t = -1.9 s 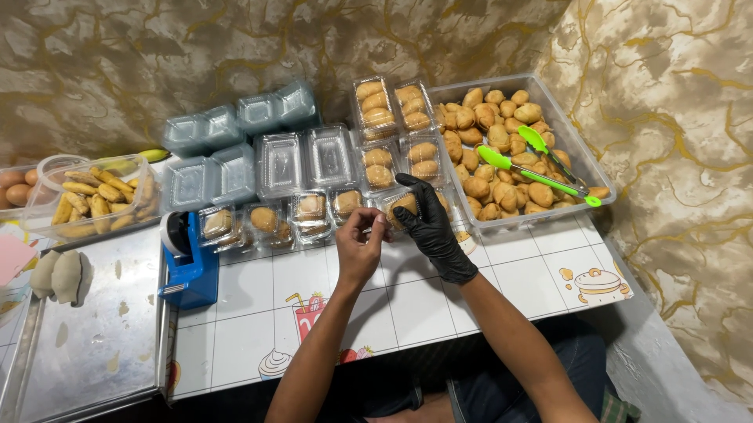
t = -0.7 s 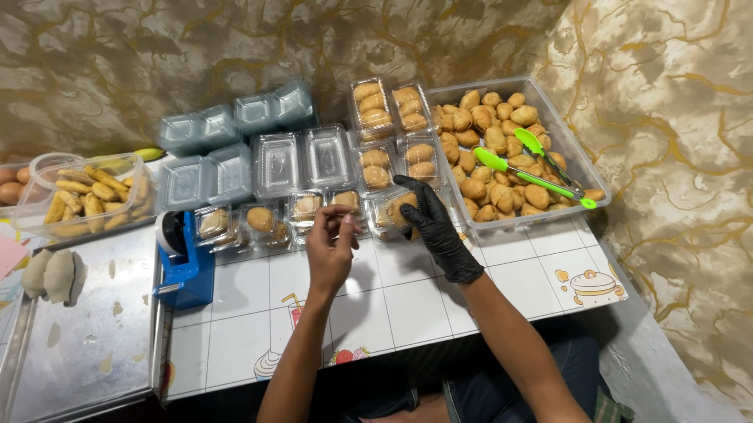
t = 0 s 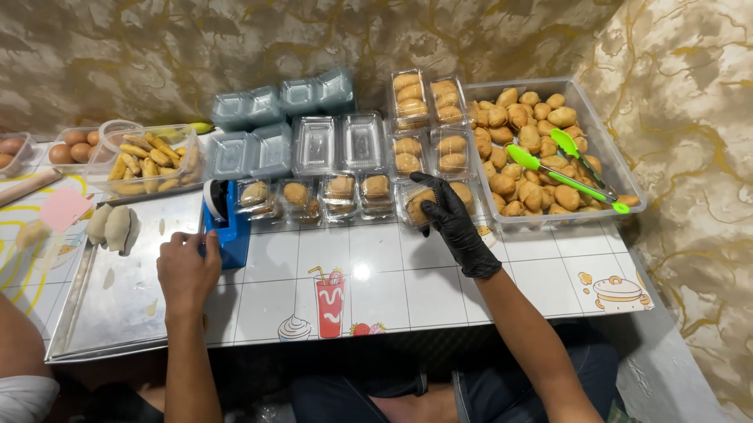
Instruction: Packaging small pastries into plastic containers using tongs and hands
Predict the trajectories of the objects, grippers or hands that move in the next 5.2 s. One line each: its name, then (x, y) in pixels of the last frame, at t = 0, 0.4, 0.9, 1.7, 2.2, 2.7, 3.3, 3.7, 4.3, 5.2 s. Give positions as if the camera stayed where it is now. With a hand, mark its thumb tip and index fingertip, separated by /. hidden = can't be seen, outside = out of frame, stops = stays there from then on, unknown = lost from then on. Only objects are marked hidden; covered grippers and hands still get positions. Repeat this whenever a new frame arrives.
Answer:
left hand: (210, 229)/(206, 241) (208, 232)/(201, 235) (222, 227)/(212, 226) (204, 220)/(207, 214) (196, 235)/(188, 211) (203, 262)/(187, 242) (245, 280)/(198, 279) (356, 225)/(330, 205) (394, 201)/(398, 216) (402, 218)/(398, 215)
right hand: (421, 202)/(416, 174) (424, 200)/(419, 173) (424, 201)/(420, 174) (424, 200)/(420, 172) (424, 199)/(420, 171) (421, 200)/(420, 170) (421, 202)/(419, 173) (426, 197)/(425, 166) (430, 189)/(431, 158) (416, 204)/(417, 175)

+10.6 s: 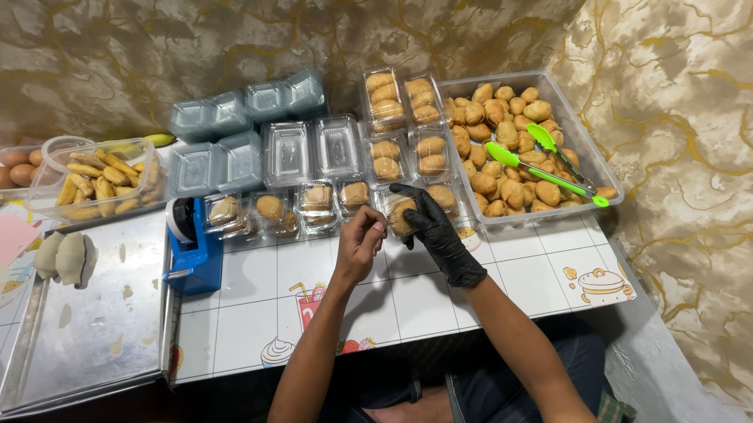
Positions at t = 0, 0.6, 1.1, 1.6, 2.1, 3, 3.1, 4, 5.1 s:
left hand: (379, 222)/(385, 229) (396, 221)/(393, 214) (391, 218)/(384, 207) (378, 217)/(380, 214) (389, 220)/(382, 233) (388, 220)/(383, 235) (391, 221)/(383, 236) (388, 222)/(380, 238) (383, 222)/(381, 238)
right hand: (402, 210)/(395, 188) (410, 201)/(403, 209) (407, 208)/(397, 206) (403, 206)/(399, 185) (398, 211)/(397, 182) (400, 210)/(397, 183) (399, 213)/(396, 187) (399, 212)/(397, 184) (397, 214)/(398, 192)

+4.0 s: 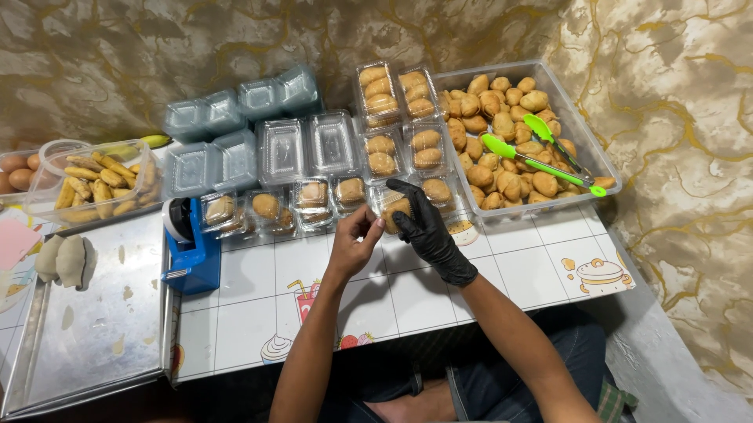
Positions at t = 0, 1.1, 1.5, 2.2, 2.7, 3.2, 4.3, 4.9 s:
small clear clamshell with one pastry: (395, 213) (395, 213) (370, 216) (375, 262) (366, 244) (369, 246) (359, 236) (359, 236)
left hand: (382, 218)/(375, 234) (378, 218)/(376, 234) (350, 216)/(352, 232) (360, 252)/(359, 262) (344, 230)/(346, 242) (378, 265)/(367, 254) (316, 263)/(321, 251) (259, 146)/(256, 140)
right hand: (393, 207)/(390, 180) (391, 210)/(392, 187) (405, 206)/(398, 181) (426, 193)/(430, 172) (420, 196)/(424, 174) (412, 200)/(413, 178) (409, 205)/(410, 182) (399, 208)/(396, 190)

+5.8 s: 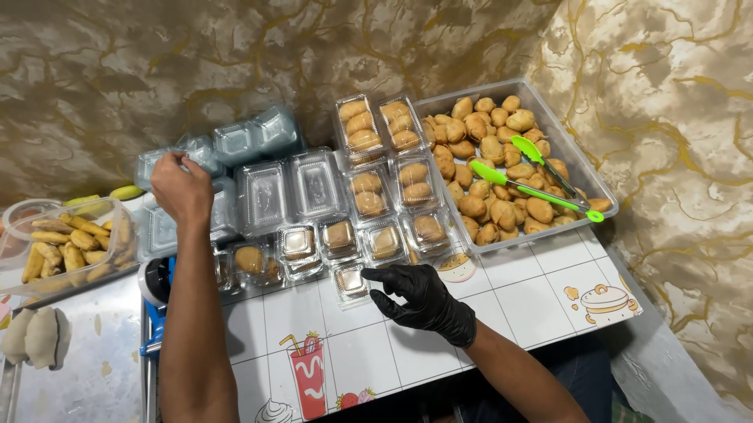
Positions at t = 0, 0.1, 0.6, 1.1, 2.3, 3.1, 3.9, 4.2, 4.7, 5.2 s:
empty clear plastic clamshell: (177, 160) (177, 158) (184, 167) (357, 266) (124, 146) (170, 162) (173, 163) (175, 162) (177, 158) (177, 167)
left hand: (183, 162)/(183, 160) (176, 165)/(175, 160) (229, 208)/(234, 205) (374, 274)/(384, 274) (161, 154)/(162, 153) (178, 184)/(161, 175) (186, 190)/(189, 164) (194, 175)/(191, 161) (187, 184)/(184, 158) (283, 144)/(274, 119)
right hand: (374, 287)/(361, 272) (374, 287)/(362, 271) (389, 274)/(381, 253) (391, 251)/(390, 242) (392, 256)/(386, 248) (386, 269)/(379, 263) (377, 281)/(371, 270) stops

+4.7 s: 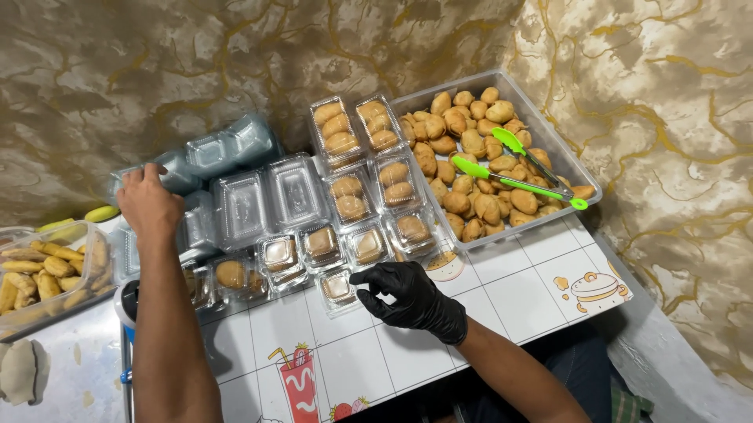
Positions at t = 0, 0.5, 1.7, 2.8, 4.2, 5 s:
empty clear plastic clamshell: (228, 145) (226, 146) (209, 138) (204, 112) (209, 135) (224, 147)
left hand: (165, 200)/(160, 174) (260, 152)/(249, 127) (244, 147)/(231, 145) (221, 143)/(217, 130) (219, 132)/(214, 130) (260, 156)/(255, 140)
right hand: (360, 288)/(352, 281) (361, 287)/(354, 279) (366, 285)/(362, 281) (370, 275)/(362, 259) (399, 242)/(399, 222) (402, 244)/(400, 225)

